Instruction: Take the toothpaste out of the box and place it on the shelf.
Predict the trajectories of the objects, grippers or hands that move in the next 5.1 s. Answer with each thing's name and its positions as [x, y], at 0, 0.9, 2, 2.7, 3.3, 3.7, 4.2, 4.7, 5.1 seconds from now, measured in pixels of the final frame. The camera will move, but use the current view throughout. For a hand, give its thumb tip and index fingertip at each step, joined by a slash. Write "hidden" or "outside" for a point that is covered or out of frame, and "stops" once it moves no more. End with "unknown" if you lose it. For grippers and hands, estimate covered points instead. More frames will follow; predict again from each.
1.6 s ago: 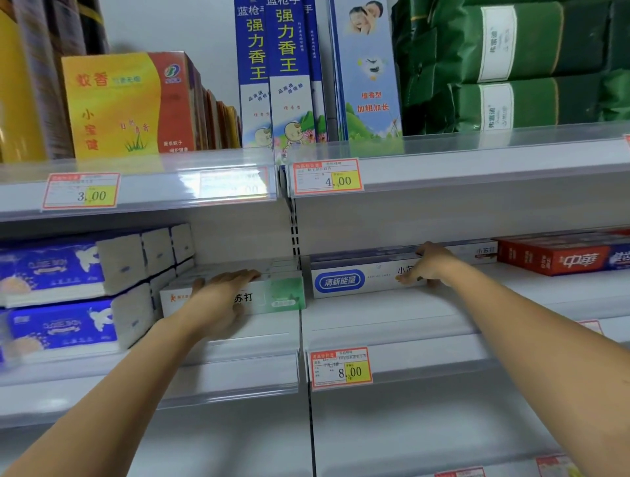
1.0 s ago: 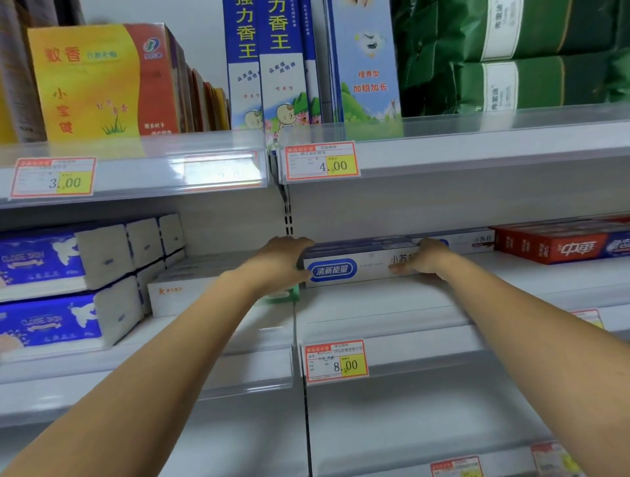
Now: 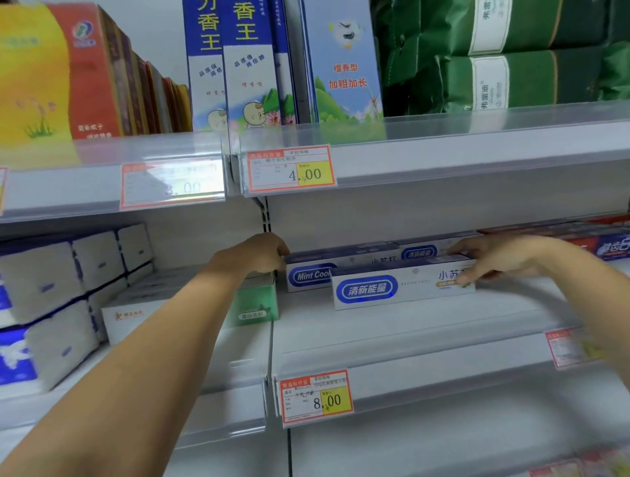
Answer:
white and blue baking soda toothpaste box: [402, 282] [402, 294] [402, 294] [367, 287] [351, 277] [350, 275] [339, 280] hidden hidden
white and blue baking soda toothpaste box: [343, 266] [357, 257] [352, 268] [347, 261] [346, 257] [346, 257] hidden hidden hidden
left hand: [288, 267]/[288, 260] [317, 233]/[313, 254] [306, 278]/[302, 261] [295, 266]/[291, 267] [307, 296]/[302, 278] [303, 292]/[298, 276] [425, 297]/[406, 306] outside outside
right hand: [457, 287]/[441, 261] [432, 244]/[429, 226] [385, 252]/[406, 252] [389, 275]/[407, 264] [381, 280]/[402, 263] [378, 277]/[398, 249] [433, 255]/[462, 269] outside outside

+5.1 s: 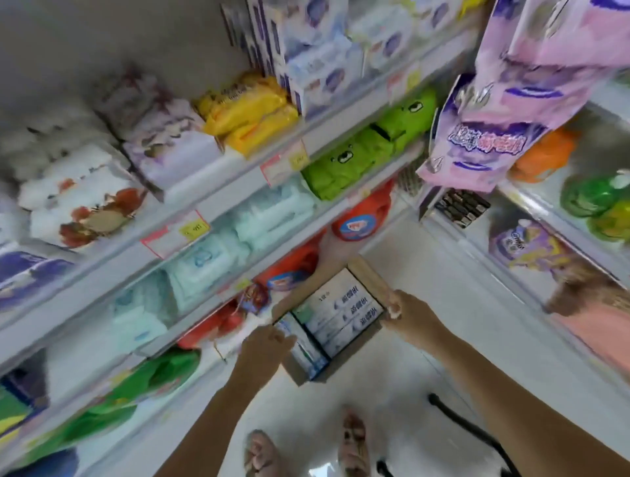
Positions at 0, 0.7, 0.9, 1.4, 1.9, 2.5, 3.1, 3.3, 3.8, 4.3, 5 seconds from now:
pair of green and blue Darlie toothpaste boxes: [302, 345] [289, 334] [291, 334] [302, 351] [366, 301] [533, 208] [563, 87] outside outside outside outside
left hand: [300, 336]/[285, 349] [277, 372]/[280, 374] [274, 380]/[279, 376] [306, 340]/[299, 333] [333, 267]/[366, 271] [471, 150]/[460, 188] [516, 15]/[506, 66] outside unknown
right hand: [385, 319]/[390, 306] [293, 358]/[304, 325] [297, 358]/[311, 329] [295, 363]/[315, 349] [377, 317]/[369, 277] [600, 249]/[567, 190] outside/[551, 61] outside outside outside outside

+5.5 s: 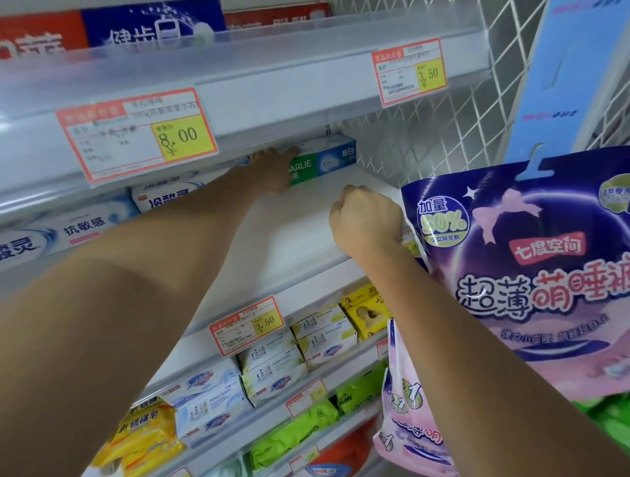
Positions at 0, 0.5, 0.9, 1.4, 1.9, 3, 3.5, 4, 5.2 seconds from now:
pair of green and blue Darlie toothpaste boxes: hidden hidden outside outside outside outside outside outside [257, 266]
left hand: [289, 176]/[294, 144] [292, 200]/[296, 185] outside outside outside outside outside outside [221, 336]/[244, 228]
right hand: [344, 192]/[349, 194] [347, 200]/[349, 201] [243, 359]/[246, 388] outside outside outside outside outside [257, 238]/[267, 228]

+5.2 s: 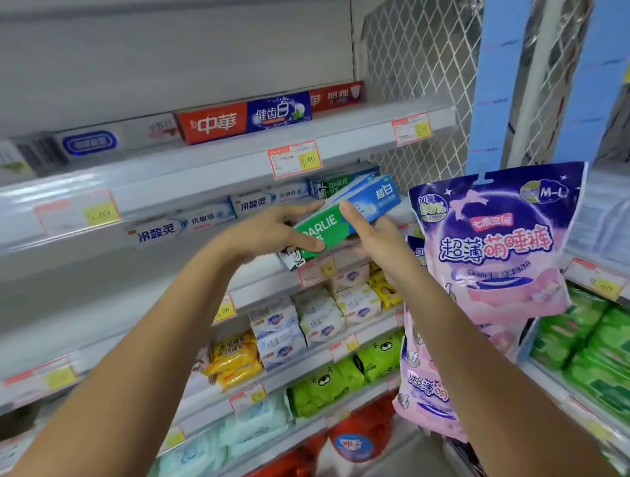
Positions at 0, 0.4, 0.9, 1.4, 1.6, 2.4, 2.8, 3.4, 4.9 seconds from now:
pair of green and blue Darlie toothpaste boxes: [337, 220] [331, 219] [350, 200] [357, 187] stops
left hand: [324, 245]/[329, 204] [328, 229]/[325, 199] [338, 214]/[307, 188] [345, 201]/[312, 183] [347, 200]/[313, 186] [295, 271]/[296, 292] [265, 466]/outside outside outside
right hand: [341, 203]/[338, 205] [359, 218]/[373, 222] [365, 220]/[374, 224] [367, 218]/[373, 221] [367, 218]/[373, 219] [355, 250]/[350, 236] [329, 465]/[320, 450] outside outside

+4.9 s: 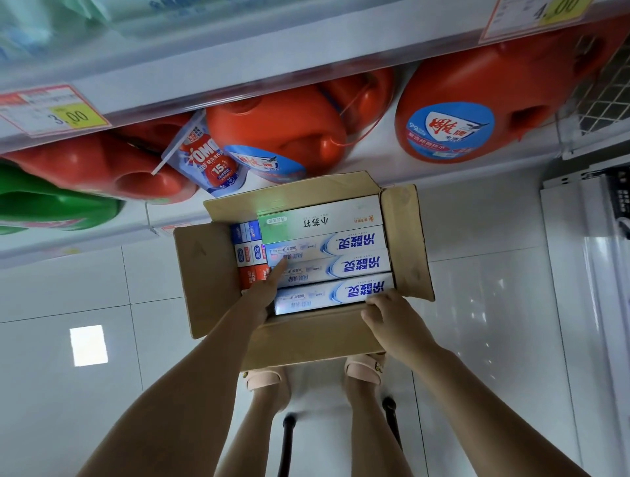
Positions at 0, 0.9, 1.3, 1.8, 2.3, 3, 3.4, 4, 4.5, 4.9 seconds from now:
pair of white and blue Lengsuanling toothpaste boxes: [333, 282] [327, 282] [328, 283] [277, 286] [265, 303] hidden hidden hidden hidden hidden
left hand: [293, 260]/[285, 266] [283, 261]/[278, 272] [294, 266]/[283, 279] [257, 259]/[229, 270] [237, 140]/[264, 198] unknown
right hand: [366, 303]/[365, 298] [349, 300]/[355, 264] [350, 308]/[363, 264] [273, 309]/[283, 251] [238, 333]/[272, 235] unknown

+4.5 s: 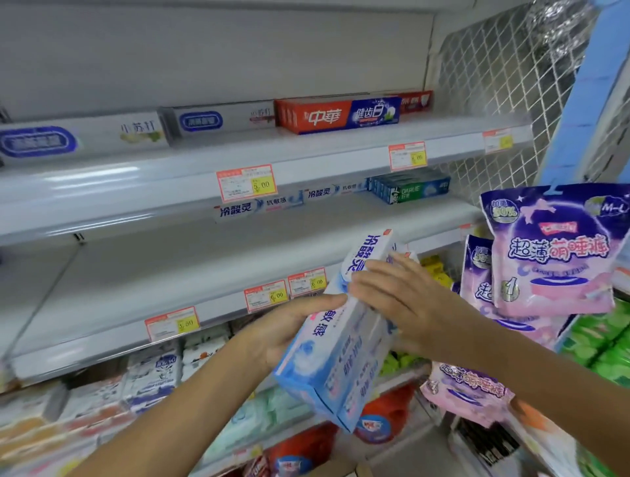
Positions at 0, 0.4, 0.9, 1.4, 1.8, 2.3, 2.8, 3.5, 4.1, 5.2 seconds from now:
pair of white and blue Lengsuanling toothpaste boxes: [346, 329] [309, 270] [309, 249] [353, 287] [371, 283] [322, 241] [265, 242] [270, 223] [266, 216] hidden
left hand: [373, 313]/[386, 311] [319, 275]/[334, 268] [326, 258]/[332, 224] [359, 264]/[351, 257] [374, 286]/[361, 257] [271, 260]/[251, 251] [235, 274]/[214, 248] [239, 241]/[224, 251] [235, 234]/[216, 229] [313, 461]/[307, 462]
right hand: [374, 327]/[351, 278] [362, 274]/[363, 240] [347, 229]/[335, 232] [345, 262]/[340, 254] [341, 251]/[330, 235] [290, 258]/[279, 212] [258, 259]/[227, 217] [307, 231]/[307, 223] [303, 216]/[308, 214] [383, 458]/[375, 446]

